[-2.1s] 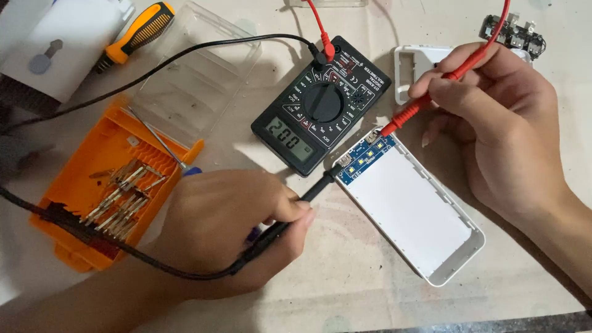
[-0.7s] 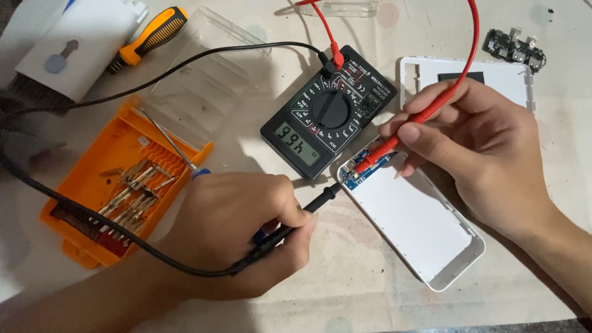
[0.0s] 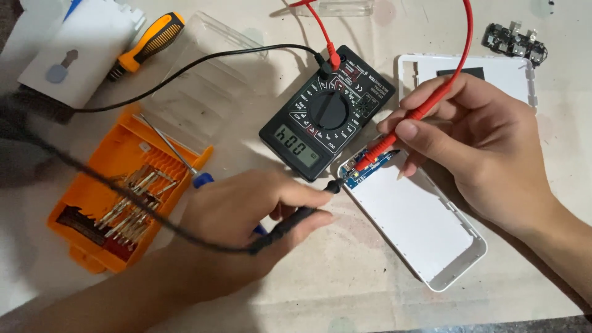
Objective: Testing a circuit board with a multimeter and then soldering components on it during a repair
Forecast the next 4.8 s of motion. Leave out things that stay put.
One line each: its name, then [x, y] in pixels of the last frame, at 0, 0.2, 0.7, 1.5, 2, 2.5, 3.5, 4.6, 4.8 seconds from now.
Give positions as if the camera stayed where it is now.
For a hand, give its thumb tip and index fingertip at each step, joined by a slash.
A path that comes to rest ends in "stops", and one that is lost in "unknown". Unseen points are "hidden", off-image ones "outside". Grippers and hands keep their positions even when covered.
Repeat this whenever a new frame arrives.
black multimeter probe: [294, 218] [294, 196] [302, 222] [289, 223] [291, 222] [290, 223] [290, 215] stops
left hand: [326, 222]/[327, 198] [317, 204]/[323, 177] [335, 224]/[327, 196] [317, 213]/[312, 210] [318, 214]/[314, 209] [318, 214]/[313, 209] [317, 208]/[312, 205] stops

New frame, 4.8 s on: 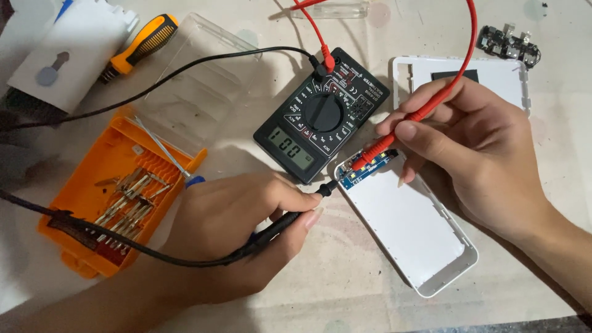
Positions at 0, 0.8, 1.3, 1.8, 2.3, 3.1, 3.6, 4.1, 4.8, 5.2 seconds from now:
red multimeter probe: [401, 129] [402, 129] [408, 128] stops
black multimeter probe: [286, 220] [286, 223] [288, 218] [297, 228] stops
left hand: [313, 215]/[310, 207] [312, 217]/[312, 208] [312, 213]/[308, 208] [322, 225]/[322, 219] [324, 224]/[323, 214] [322, 224]/[325, 207] stops
right hand: [401, 129]/[402, 111] [402, 129]/[402, 111] [408, 128]/[406, 111] [412, 125]/[411, 111] stops

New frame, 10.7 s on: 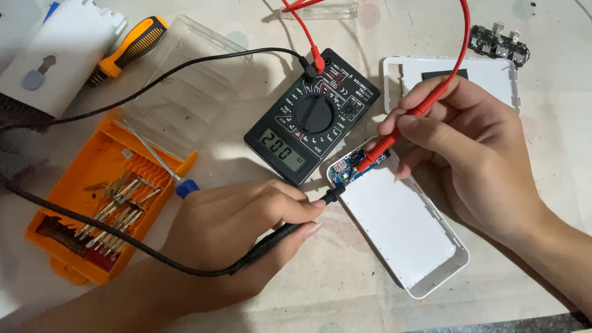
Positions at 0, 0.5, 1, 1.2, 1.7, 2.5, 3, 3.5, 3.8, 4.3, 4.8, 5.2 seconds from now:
red multimeter probe: [402, 127] [403, 126] [403, 126] [403, 127] [403, 127] [403, 126] [403, 127] [404, 127] [404, 128] [415, 116] [412, 111] [410, 114]
left hand: [313, 225]/[313, 214] [311, 226]/[315, 213] [313, 225]/[313, 214] [312, 227]/[313, 215] [313, 226]/[313, 214] [312, 229]/[313, 214] [313, 232]/[313, 214] [313, 230]/[311, 215] [308, 226]/[310, 214] [308, 222]/[312, 206] [310, 215]/[320, 189] [307, 217]/[320, 191]
right hand: [403, 123]/[403, 108] [402, 123]/[402, 108] [404, 122]/[402, 108] [403, 122]/[401, 110] [403, 122]/[402, 110] [404, 124]/[402, 111] [403, 123]/[402, 110] [402, 124]/[403, 109] [404, 123]/[402, 111] [416, 113]/[417, 103] [410, 107]/[412, 99] [408, 108]/[412, 101]

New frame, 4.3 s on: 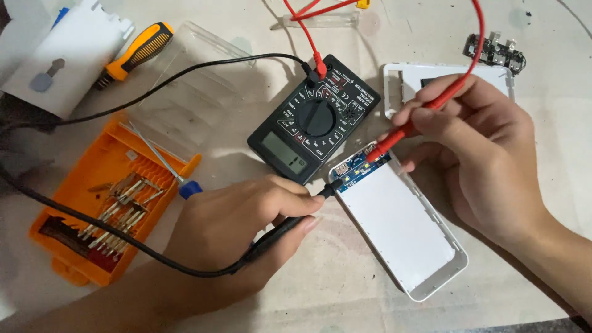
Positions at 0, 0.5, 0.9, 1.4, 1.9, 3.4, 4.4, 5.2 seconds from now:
left hand: [310, 224]/[314, 207] [312, 217]/[322, 191] [309, 219]/[322, 193] [308, 216]/[320, 198] [308, 218]/[319, 196] [315, 221]/[317, 192] [315, 222]/[317, 194] [315, 219]/[322, 193]

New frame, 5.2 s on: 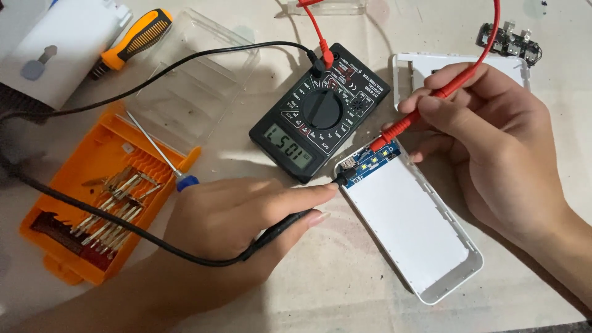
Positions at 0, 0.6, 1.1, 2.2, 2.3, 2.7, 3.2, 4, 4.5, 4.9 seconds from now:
red multimeter probe: [422, 109] [422, 109] [422, 109] [421, 111] [421, 109] [419, 113] [439, 100] [435, 103] [455, 93] [456, 92]
black multimeter probe: [293, 216] [294, 216] [295, 216] [295, 216] [294, 215] [294, 218] [296, 216] [277, 222] [280, 215] [282, 214]
left hand: [320, 215]/[328, 187] [317, 214]/[321, 192] [318, 214]/[322, 189] [317, 215]/[322, 190] [319, 215]/[322, 189] [318, 219]/[325, 188] [318, 216]/[324, 189] [308, 214]/[309, 211] [309, 204]/[311, 201] [310, 204]/[313, 199]
right hand: [422, 102]/[423, 94] [421, 104]/[422, 96] [421, 103]/[421, 98] [419, 106]/[421, 97] [421, 104]/[421, 97] [418, 107]/[418, 101] [442, 90]/[440, 82] [438, 96]/[430, 90] [462, 80]/[462, 71] [462, 77]/[461, 70]

